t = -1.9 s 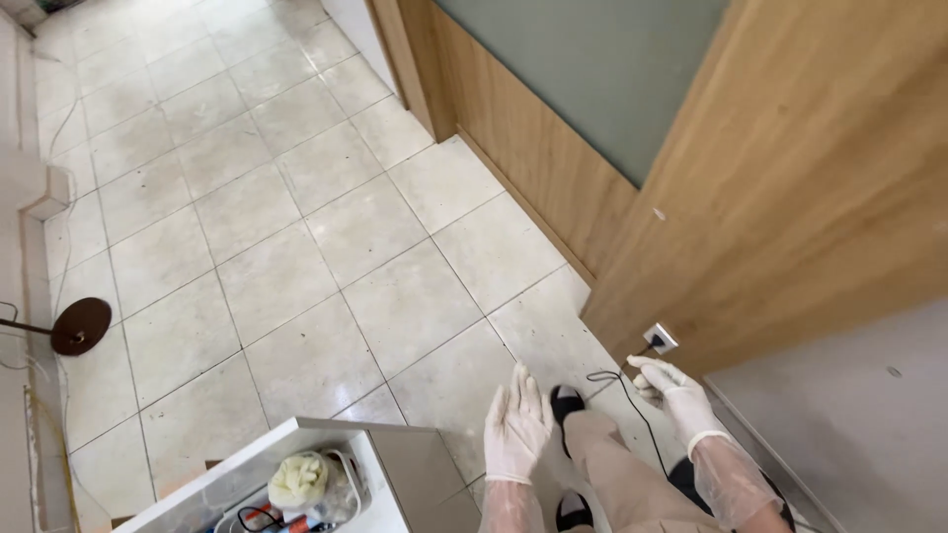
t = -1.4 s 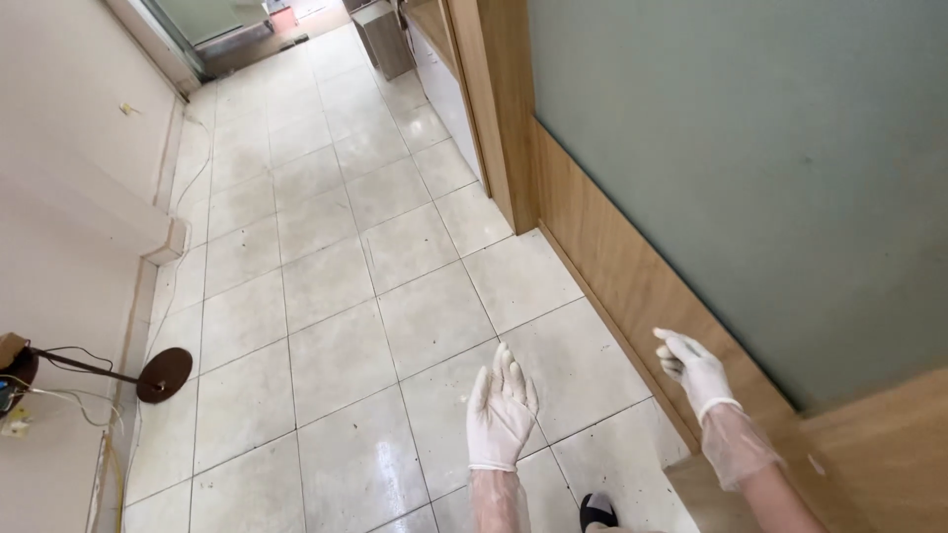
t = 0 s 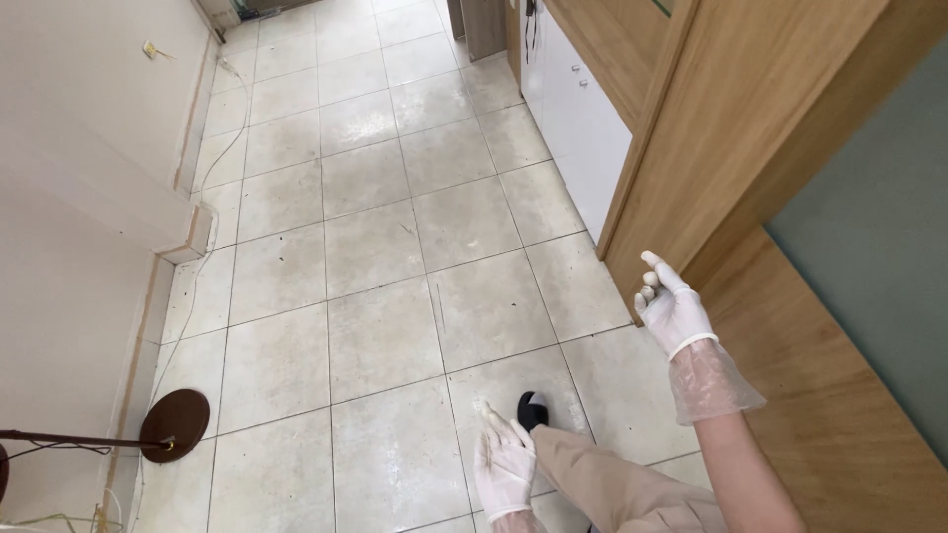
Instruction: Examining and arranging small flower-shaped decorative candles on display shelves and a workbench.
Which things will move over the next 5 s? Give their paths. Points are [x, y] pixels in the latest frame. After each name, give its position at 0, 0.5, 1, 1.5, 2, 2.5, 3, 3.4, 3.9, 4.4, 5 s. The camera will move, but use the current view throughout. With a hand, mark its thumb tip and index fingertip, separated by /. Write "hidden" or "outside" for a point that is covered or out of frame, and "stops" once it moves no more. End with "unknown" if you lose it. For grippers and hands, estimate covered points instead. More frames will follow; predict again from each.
left hand: [479, 430]/[479, 401] [367, 267]/[374, 250] [273, 218]/[281, 210] [307, 105]/[314, 101] [386, 42]/[393, 39] outside outside outside outside outside outside
right hand: [659, 263]/[647, 254] [502, 128]/[494, 127] [440, 61]/[439, 61] [475, 45]/[474, 46] [542, 10]/[542, 10] outside outside outside outside outside outside

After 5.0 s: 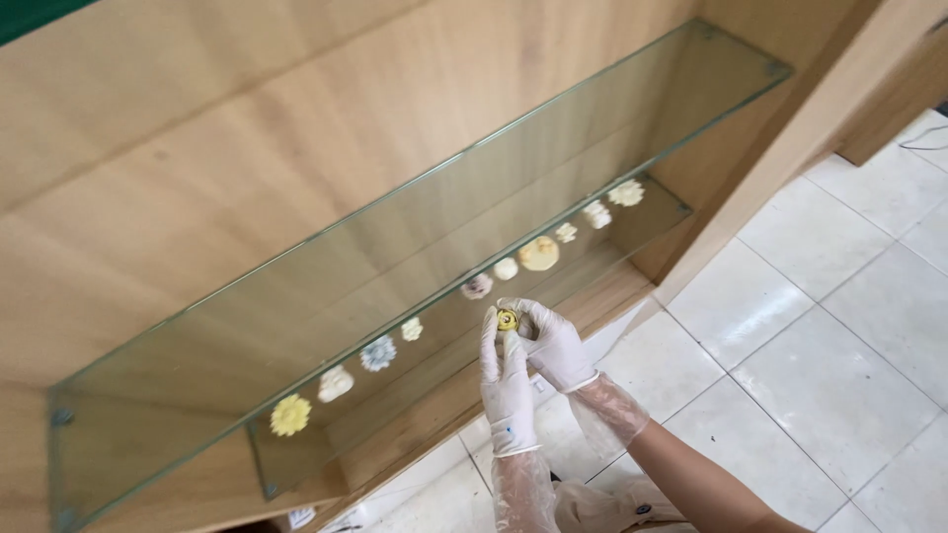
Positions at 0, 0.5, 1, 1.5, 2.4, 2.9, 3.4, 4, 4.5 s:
small yellow figurine candle: [507, 320] [741, 292] outside outside outside outside outside outside outside
left hand: [512, 334]/[493, 310] [735, 294]/[723, 285] outside outside outside outside outside outside outside
right hand: [504, 337]/[509, 305] [770, 300]/[765, 273] outside outside outside outside outside outside outside

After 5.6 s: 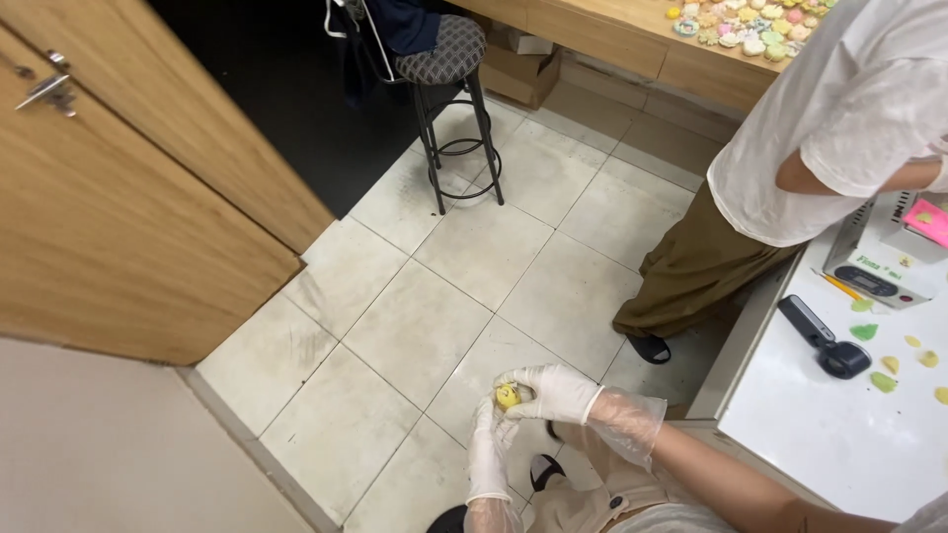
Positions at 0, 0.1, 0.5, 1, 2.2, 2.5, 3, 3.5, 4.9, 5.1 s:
small yellow figurine candle: [508, 395] [504, 371] [486, 240] [551, 137] [601, 15] outside outside [827, 21] outside outside
left hand: [482, 398]/[497, 391] [482, 378]/[494, 374] [468, 259]/[480, 264] [534, 157]/[545, 172] [589, 31]/[590, 54] outside/[649, 17] [723, 2]/[717, 27] outside/[709, 10] outside outside
right hand: [510, 416]/[498, 381] [506, 386]/[496, 356] [489, 241]/[483, 228] [545, 125]/[550, 121] outside outside outside/[782, 1] [811, 28]/[831, 33] outside outside

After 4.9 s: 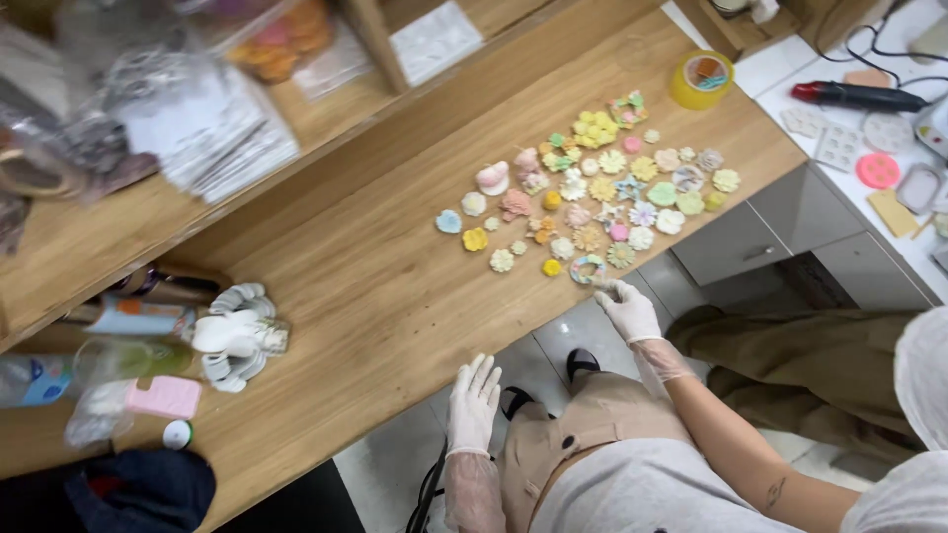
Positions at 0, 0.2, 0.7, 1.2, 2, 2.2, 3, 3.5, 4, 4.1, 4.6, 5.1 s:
left hand: [462, 369]/[483, 355] [392, 417]/[413, 395] [362, 525]/[371, 487] outside outside outside outside outside outside outside outside outside
right hand: [599, 293]/[598, 282] [543, 273]/[539, 263] [387, 328]/[379, 324] [354, 379]/[347, 383] outside outside outside outside outside outside outside outside

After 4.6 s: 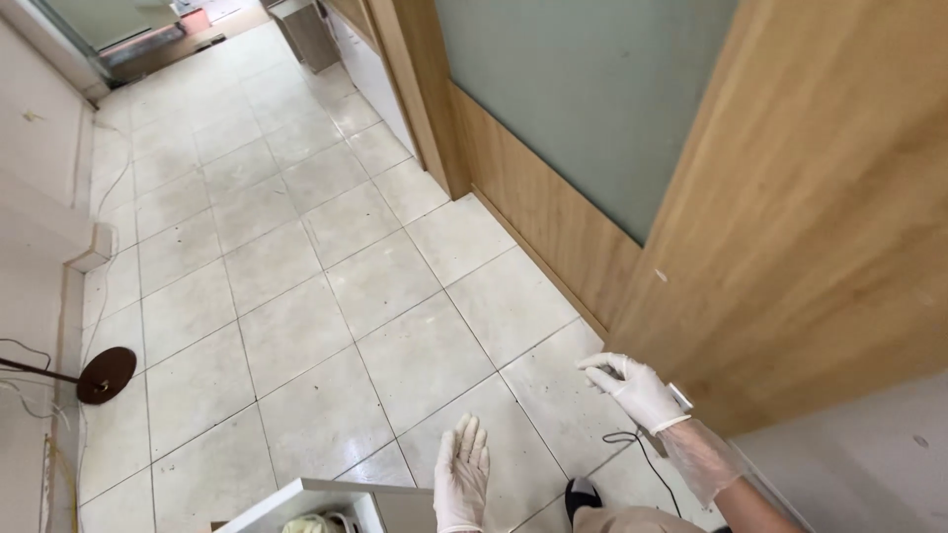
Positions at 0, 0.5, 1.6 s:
left hand: [445, 434]/[466, 416] [394, 374]/[410, 362] [267, 204]/[279, 203]
right hand: [590, 373]/[580, 369] [462, 250]/[459, 250] [306, 89]/[304, 93]

